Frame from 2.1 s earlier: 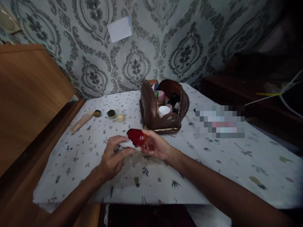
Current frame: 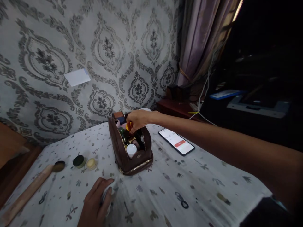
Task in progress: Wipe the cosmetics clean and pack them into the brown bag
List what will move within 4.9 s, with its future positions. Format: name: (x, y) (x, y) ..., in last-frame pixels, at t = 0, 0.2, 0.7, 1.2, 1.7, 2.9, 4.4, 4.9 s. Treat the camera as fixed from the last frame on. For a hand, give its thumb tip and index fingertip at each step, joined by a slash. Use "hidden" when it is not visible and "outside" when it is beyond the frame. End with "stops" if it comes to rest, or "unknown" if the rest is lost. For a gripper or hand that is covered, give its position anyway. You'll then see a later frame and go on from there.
red jar with gold lid: (129, 126) (128, 127) (128, 129) (128, 133) stops
white wipe: (107, 192) (108, 191) (110, 191) (111, 192) (111, 192) (68, 173) (94, 202) (87, 224)
pale green jar with dark green lid: (79, 161) (79, 161) (79, 161) (79, 161) (79, 161) (79, 161) (109, 190) (99, 192)
left hand: (109, 190)/(113, 182) (110, 191)/(114, 183) (111, 192)/(116, 185) (111, 194)/(116, 187) (110, 192)/(116, 186) (69, 172)/(74, 165) (86, 217)/(101, 197) (84, 216)/(88, 211)
right hand: (132, 132)/(130, 128) (131, 134)/(128, 130) (132, 135)/(128, 132) (132, 138)/(126, 129) (134, 136)/(125, 128) (103, 196)/(101, 201) (98, 211)/(93, 196) (97, 213)/(93, 197)

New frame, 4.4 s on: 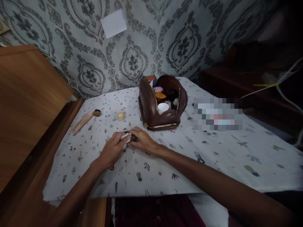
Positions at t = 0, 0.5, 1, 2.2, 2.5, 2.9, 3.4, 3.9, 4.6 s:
white wipe: (126, 137) (121, 147) (120, 146) (130, 161) (127, 155) (122, 150) (127, 153) (126, 150) (127, 149)
pale green jar with dark green lid: (133, 137) (126, 137) (127, 135) (131, 136) (131, 141) (126, 137) (127, 139) (126, 141) (126, 136)
left hand: (121, 142)/(131, 136) (120, 141)/(121, 141) (116, 140)/(118, 138) (127, 149)/(126, 154) (127, 143)/(125, 149) (115, 132)/(117, 141) (120, 135)/(126, 133) (121, 133)/(123, 133) (127, 139)/(126, 131)
right hand: (127, 144)/(124, 134) (127, 144)/(125, 135) (126, 142)/(127, 134) (132, 141)/(130, 134) (131, 146)/(127, 140) (126, 148)/(127, 136) (125, 150)/(124, 138) (127, 151)/(123, 138) (126, 142)/(127, 136)

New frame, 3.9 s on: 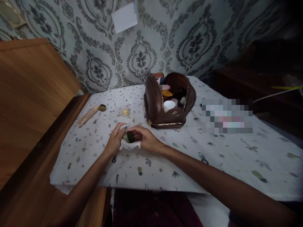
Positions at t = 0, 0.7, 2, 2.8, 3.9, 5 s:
white wipe: (129, 144) (130, 144) (132, 154) (136, 146) hidden hidden
pale green jar with dark green lid: (130, 137) (130, 132) (131, 134) (143, 130) (177, 87) (179, 85)
left hand: (126, 128)/(127, 127) (131, 133)/(130, 126) (125, 134)/(129, 127) (128, 119)/(131, 121) (174, 118)/(176, 102) unknown
right hand: (130, 145)/(127, 133) (130, 136)/(131, 131) (136, 133)/(131, 132) (152, 133)/(141, 124) (176, 92)/(171, 87) (179, 89)/(179, 89)

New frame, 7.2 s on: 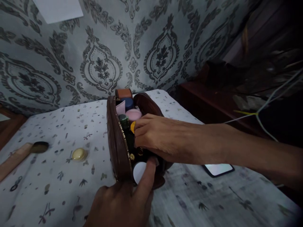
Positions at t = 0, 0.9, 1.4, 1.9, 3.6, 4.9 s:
white wipe: hidden (54, 174) (84, 166) (76, 208) (60, 192) (80, 197)
small yellow jar: (79, 154) (79, 154) hidden hidden (91, 193) (80, 222)
left hand: (143, 191)/(153, 160) (51, 154)/(62, 152) (78, 161)/(81, 150) (77, 212)/(85, 190) (67, 226)/(80, 178) (69, 208)/(81, 191)

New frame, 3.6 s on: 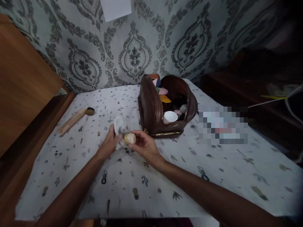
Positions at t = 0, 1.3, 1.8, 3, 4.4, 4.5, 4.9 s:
white wipe: (118, 127) (127, 135) (126, 139) (95, 119) (125, 153) (124, 149) (140, 167)
small yellow jar: (130, 139) (129, 145) (131, 140) (120, 133) stops
olive-brown jar with black lid: (89, 112) (89, 112) (89, 112) (89, 112) (134, 136) (133, 138) (140, 142)
left hand: (127, 138)/(126, 126) (124, 135)/(125, 134) (134, 145)/(132, 136) (97, 114)/(94, 112) (125, 135)/(127, 132) (117, 133)/(121, 131) (140, 151)/(147, 150)
right hand: (128, 145)/(130, 134) (131, 153)/(131, 140) (131, 141)/(128, 137) (136, 158)/(130, 155) (135, 150)/(137, 142) (133, 152)/(136, 142) (134, 158)/(130, 143)

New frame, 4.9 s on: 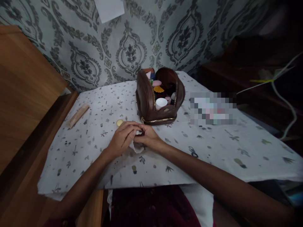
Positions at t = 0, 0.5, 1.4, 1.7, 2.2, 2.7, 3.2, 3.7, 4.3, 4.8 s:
white wipe: (136, 144) (135, 138) (132, 146) (131, 140) (126, 134) (127, 126) (124, 130) (122, 128) (134, 129) (126, 129)
olive-brown jar with black lid: (140, 133) (135, 128) (133, 133) (138, 126) (137, 125) (134, 132) (137, 132) (134, 136) (136, 132) (137, 129)
left hand: (136, 131)/(142, 131) (131, 130)/(132, 122) (132, 135)/(130, 121) (127, 131)/(127, 131) (122, 135)/(127, 130) (129, 120)/(131, 129) (130, 122)/(136, 128) (127, 121)/(130, 130) (139, 137)/(138, 125) (130, 125)/(133, 133)
right hand: (132, 139)/(129, 128) (133, 132)/(133, 125) (133, 131)/(128, 126) (139, 122)/(137, 123) (139, 123)/(137, 119) (133, 137)/(132, 124) (131, 136)/(130, 123) (129, 141)/(129, 129) (133, 130)/(136, 131) (132, 134)/(131, 123)

